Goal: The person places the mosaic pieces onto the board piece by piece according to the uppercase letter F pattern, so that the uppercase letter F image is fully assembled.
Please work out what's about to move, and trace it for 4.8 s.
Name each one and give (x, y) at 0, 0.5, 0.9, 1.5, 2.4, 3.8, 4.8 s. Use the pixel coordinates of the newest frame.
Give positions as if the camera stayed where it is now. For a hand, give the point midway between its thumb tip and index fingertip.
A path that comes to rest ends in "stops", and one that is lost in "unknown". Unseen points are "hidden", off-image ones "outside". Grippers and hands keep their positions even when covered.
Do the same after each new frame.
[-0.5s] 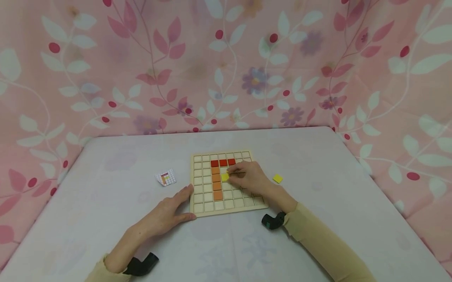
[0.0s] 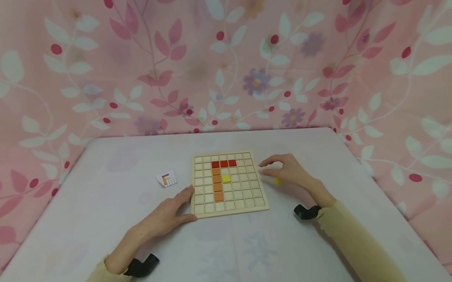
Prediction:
yellow square mosaic tile: (278, 181) (278, 181) (278, 180) (275, 177) (262, 175) (235, 177) (234, 177)
right hand: (260, 170) (277, 173) (278, 178) (277, 178) (264, 175) (236, 178) (235, 176)

